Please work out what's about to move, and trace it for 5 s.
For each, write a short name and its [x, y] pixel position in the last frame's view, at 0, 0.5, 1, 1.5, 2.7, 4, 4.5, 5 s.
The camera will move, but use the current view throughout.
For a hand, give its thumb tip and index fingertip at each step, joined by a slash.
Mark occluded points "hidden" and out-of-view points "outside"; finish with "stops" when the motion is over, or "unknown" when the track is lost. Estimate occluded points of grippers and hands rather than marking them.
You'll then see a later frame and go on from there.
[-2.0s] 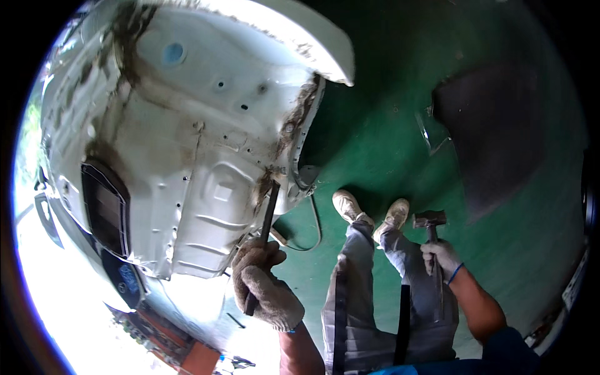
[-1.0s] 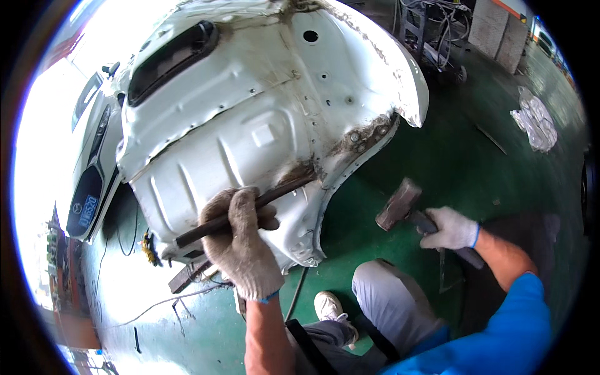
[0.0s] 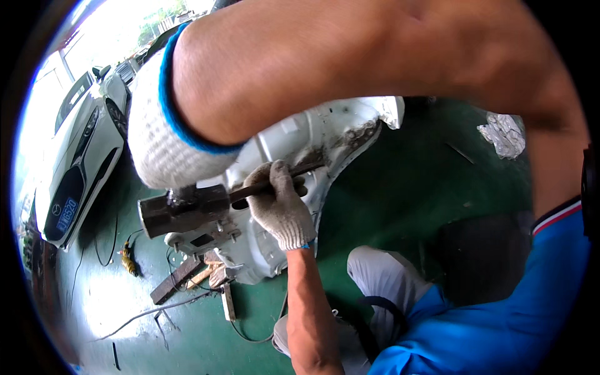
dark steel chisel: [268, 184] [262, 187] [266, 181] [265, 184] [277, 177] [376, 204] [374, 201] [371, 208]
short-handled sledgehammer: [183, 199] [133, 217] [180, 188] [97, 191] [394, 171] [412, 281] [406, 286] [405, 286]
left hand: [277, 162]/[274, 165] [270, 166]/[267, 169] [273, 164]/[272, 167] [273, 162]/[270, 166] [260, 160]/[263, 166] [385, 205]/[394, 195] [382, 201]/[390, 193] [377, 209]/[388, 202]
right hand: [233, 127]/[210, 117] [234, 126]/[214, 114] [238, 117]/[222, 106] [243, 89]/[228, 78] [401, 191]/[400, 176] [407, 293]/[410, 291] [402, 297]/[406, 297] [402, 295]/[407, 294]

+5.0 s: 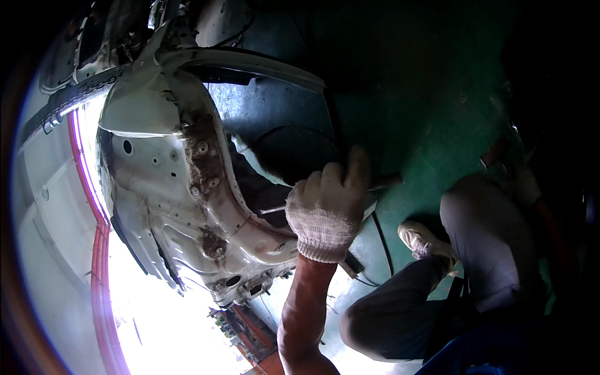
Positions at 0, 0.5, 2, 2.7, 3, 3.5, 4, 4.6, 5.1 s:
dark steel chisel: [331, 194] [328, 199] [325, 194] [309, 191] [334, 201] [326, 199] [319, 198] [345, 203] [346, 280]
short-handled sledgehammer: [505, 164] [503, 164] [506, 153] [471, 157] [515, 126] [500, 139] [501, 139] [491, 132] [502, 153]
left hand: [351, 173]/[356, 150] [343, 175]/[347, 151] [343, 169]/[344, 149] [323, 168]/[322, 155] [374, 179]/[351, 152] [384, 183]/[344, 152] [332, 171]/[335, 152] [374, 184]/[366, 163] [362, 268]/[358, 259]
right hand: [505, 181]/[512, 174] [502, 180]/[508, 173] [506, 171]/[511, 162] [457, 187]/[457, 188] [498, 151]/[492, 138] [486, 163]/[479, 148] [486, 162]/[480, 143] [480, 154]/[478, 141] [479, 152]/[479, 150]

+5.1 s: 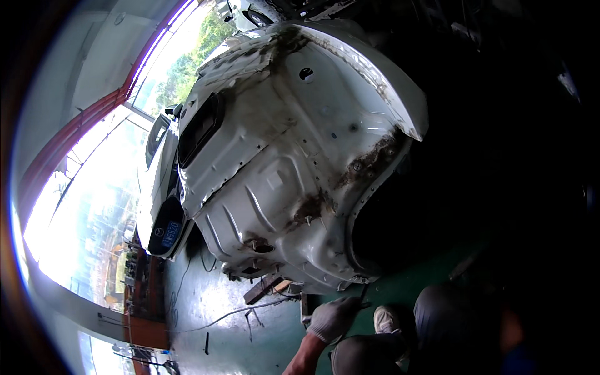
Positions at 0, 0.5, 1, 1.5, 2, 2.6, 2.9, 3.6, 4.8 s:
dark steel chisel: [337, 312] [308, 356] outside hidden hidden hidden hidden hidden [191, 141]
short-handled sledgehammer: [496, 285] [493, 301] [489, 314] outside outside outside outside outside [211, 280]
left hand: [359, 310]/[359, 302] [340, 335]/[342, 329] outside outside outside outside outside outside [191, 137]/[197, 137]
right hand: [468, 289]/[467, 289] [461, 297]/[463, 296] [488, 334]/[498, 331] unknown

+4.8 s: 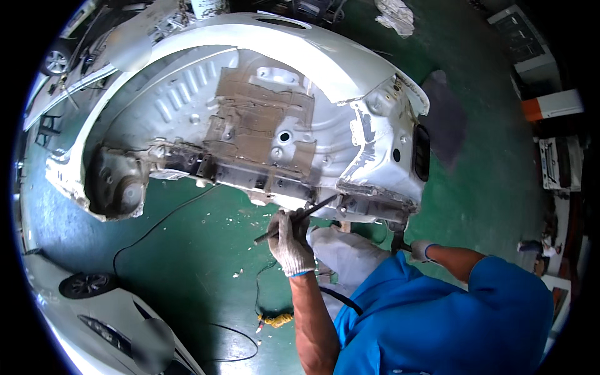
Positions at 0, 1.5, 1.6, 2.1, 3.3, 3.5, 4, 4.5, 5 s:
dark steel chisel: [298, 217] [314, 188] [314, 187] [313, 190] [306, 176] [324, 173] [312, 166] [314, 160] [313, 159]
short-handled sledgehammer: [404, 246] [413, 243] [413, 238] [410, 221] [231, 188] [230, 166] [206, 156] [212, 125] [204, 120]
left hand: [284, 216]/[282, 211] [307, 185]/[305, 181] [309, 186]/[307, 182] [309, 189]/[304, 186] [314, 170]/[312, 165] [330, 167]/[328, 162] [317, 158]/[314, 153] [319, 153]/[316, 146] [317, 152]/[316, 146]
right hand: [413, 259]/[418, 259] [415, 259]/[423, 251] [418, 255]/[424, 246] [418, 238]/[423, 224] [273, 164]/[241, 148] [283, 139]/[268, 122] [254, 131]/[242, 118] [247, 114]/[231, 97] [235, 98]/[232, 94]

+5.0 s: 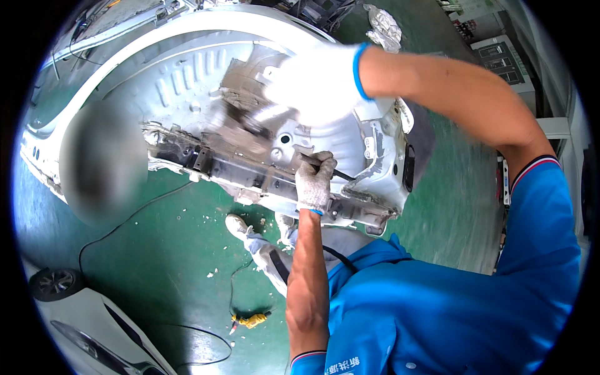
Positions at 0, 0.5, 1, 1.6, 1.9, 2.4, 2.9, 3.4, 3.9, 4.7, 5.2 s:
dark steel chisel: [326, 168] [326, 167] [328, 170] [311, 177] [325, 172] [330, 163] [335, 162] [333, 165] [331, 169] [341, 163] [316, 171]
short-handled sledgehammer: [260, 118] [286, 129] [295, 133] [315, 116] [319, 120] [316, 45] [309, 48] [346, 113] [365, 110] [460, 68] [396, 95]
left hand: [332, 161]/[330, 156] [331, 160]/[329, 155] [323, 158]/[322, 153] [316, 173]/[314, 167] [331, 166]/[328, 161] [338, 158]/[334, 152] [342, 157]/[339, 151] [341, 161]/[336, 156] [338, 163]/[335, 156] [350, 160]/[346, 156] [320, 165]/[317, 158]
right hand: [305, 105]/[295, 99] [321, 123]/[313, 110] [329, 121]/[322, 117] [347, 125]/[340, 107] [353, 129]/[345, 113] [359, 71]/[353, 49] [352, 69]/[345, 46] [385, 127]/[381, 112] [391, 132]/[390, 115] [407, 73]/[390, 34] [404, 136]/[405, 122]

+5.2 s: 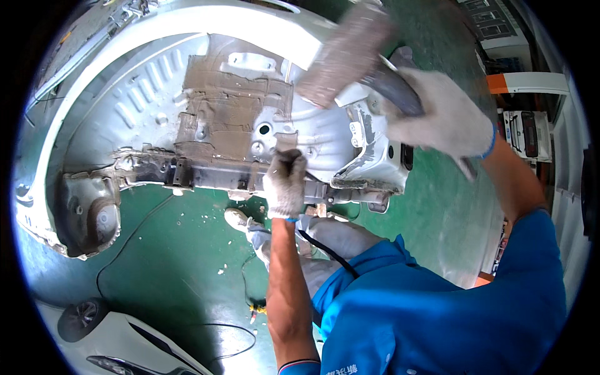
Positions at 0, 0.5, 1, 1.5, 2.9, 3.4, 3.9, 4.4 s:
dark steel chisel: [298, 169] [285, 182] [283, 190] [282, 177] [319, 151] [329, 147] [323, 146] [328, 145]
short-handled sledgehammer: [380, 77] [407, 158] [409, 182] [408, 193] [327, 92] [467, 66] [317, 46] [326, 90]
left hand: [301, 161]/[298, 153] [282, 177]/[277, 174] [273, 190]/[271, 186] [284, 176]/[280, 170] [334, 151]/[331, 145] [340, 149]/[340, 146] [334, 146]/[333, 140] [336, 146]/[338, 141]
right hand: [395, 135]/[396, 110] [404, 188]/[406, 178] [407, 199]/[398, 180] [402, 207]/[395, 194] [366, 117]/[364, 92] [358, 32]/[354, 10] [350, 83]/[357, 65] [369, 106]/[361, 84]

